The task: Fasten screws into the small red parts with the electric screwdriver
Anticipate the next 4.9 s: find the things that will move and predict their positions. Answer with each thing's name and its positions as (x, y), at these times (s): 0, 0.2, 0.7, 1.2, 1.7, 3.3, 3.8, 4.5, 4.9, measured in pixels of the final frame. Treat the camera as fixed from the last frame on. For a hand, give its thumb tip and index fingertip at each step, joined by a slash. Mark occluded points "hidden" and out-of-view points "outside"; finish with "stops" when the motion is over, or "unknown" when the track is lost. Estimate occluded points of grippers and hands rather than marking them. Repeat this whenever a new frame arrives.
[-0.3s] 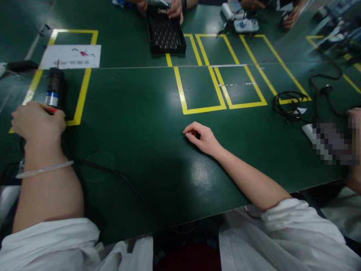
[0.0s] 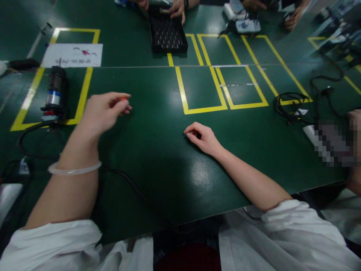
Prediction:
black and blue corded electric screwdriver: (55, 94) (55, 94) (55, 94) (55, 94) (55, 94) (55, 94) (57, 95) (128, 96) (177, 112)
small red switch part: hidden (173, 132) (182, 137) (183, 136) (183, 136) (183, 135) (183, 135) (183, 133) (184, 132)
right hand: (187, 135)/(185, 135) (185, 138)/(182, 131) (183, 141)/(182, 137) (184, 139)/(183, 135) (184, 138)/(184, 137) (185, 139)/(184, 135) (185, 139)/(184, 135) (185, 137)/(185, 133) (186, 135)/(188, 133)

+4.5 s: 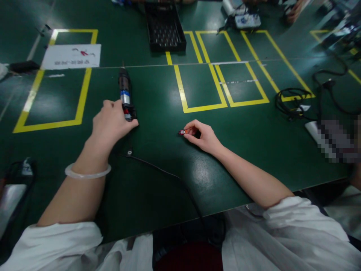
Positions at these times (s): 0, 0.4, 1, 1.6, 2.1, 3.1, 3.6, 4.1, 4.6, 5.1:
black and blue corded electric screwdriver: (125, 95) (175, 110) (180, 113) (180, 113) (181, 112) (68, 93) (60, 94) (49, 96) stops
small red switch part: (183, 132) (184, 130) (182, 133) (181, 133) (180, 132) (75, 111) (83, 103) (92, 92) (183, 138) (183, 134)
left hand: (140, 120)/(124, 106) (174, 138)/(171, 118) (179, 141)/(176, 120) (179, 139)/(175, 118) (180, 135)/(176, 115) (84, 107)/(70, 97) unknown
right hand: (185, 136)/(185, 132) (186, 134)/(188, 131) (184, 137)/(185, 134) (189, 138)/(182, 131) (188, 139)/(179, 128) (189, 138)/(181, 129) (188, 138)/(181, 130) (187, 138)/(181, 130) (183, 143)/(181, 136) (184, 139)/(184, 133)

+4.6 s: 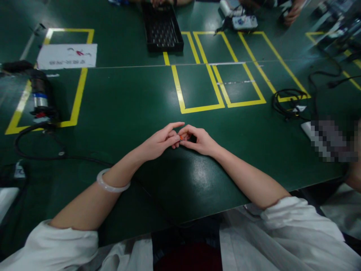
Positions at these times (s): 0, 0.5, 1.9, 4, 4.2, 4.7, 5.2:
black and blue corded electric screwdriver: (41, 96) (41, 96) (41, 96) (74, 93) (108, 92) (172, 110) (176, 113)
small red switch part: (180, 139) (181, 135) (182, 135) (180, 134) (180, 133) (181, 130) (179, 134)
left hand: (180, 136)/(183, 124) (181, 135)/(180, 136) (182, 140)/(183, 133) (105, 112)/(77, 101) (130, 116)/(110, 101) (173, 139)/(169, 117) (176, 141)/(173, 120)
right hand: (180, 144)/(179, 137) (182, 140)/(182, 134) (183, 140)/(180, 135) (182, 137)/(180, 134) (182, 136)/(181, 132) (184, 134)/(184, 130) (183, 137)/(181, 136)

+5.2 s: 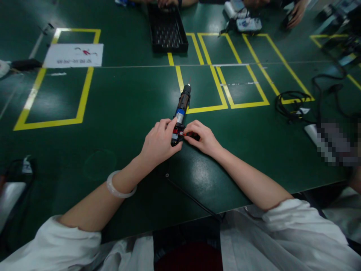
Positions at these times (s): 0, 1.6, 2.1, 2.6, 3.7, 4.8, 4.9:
black and blue corded electric screwdriver: (180, 113) hidden (51, 94) stops
small red switch part: (182, 133) hidden (62, 111) (91, 95) (183, 135) stops

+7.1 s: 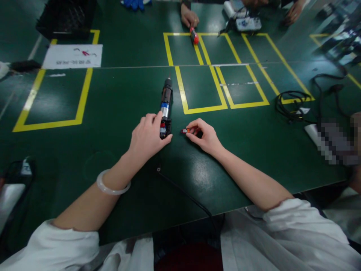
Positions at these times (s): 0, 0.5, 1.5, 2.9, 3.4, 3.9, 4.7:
black and blue corded electric screwdriver: (165, 106) (179, 114) (177, 114) hidden (59, 96) stops
small red switch part: (185, 131) (184, 134) (176, 134) hidden (172, 132) (181, 139) (181, 138)
left hand: (170, 136)/(162, 113) (178, 142)/(173, 121) (178, 138)/(172, 118) unknown
right hand: (187, 134)/(188, 131) (185, 138)/(185, 135) (187, 140)/(181, 136) (186, 139)/(180, 137) (184, 142)/(180, 133) (182, 143)/(181, 140) (184, 139)/(184, 138)

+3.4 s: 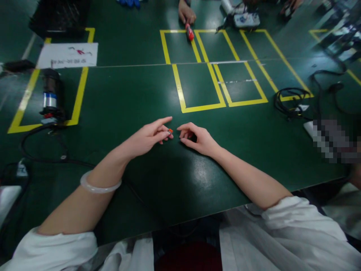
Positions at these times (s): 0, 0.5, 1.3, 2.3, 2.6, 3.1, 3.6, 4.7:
small red switch part: (170, 132) (179, 138) (178, 137) (179, 136) stops
left hand: (169, 132)/(172, 119) (176, 136)/(181, 133) (181, 143)/(178, 137) (180, 142)/(176, 135) (180, 142)/(176, 136) (179, 139)/(178, 136) (102, 109)/(84, 97) unknown

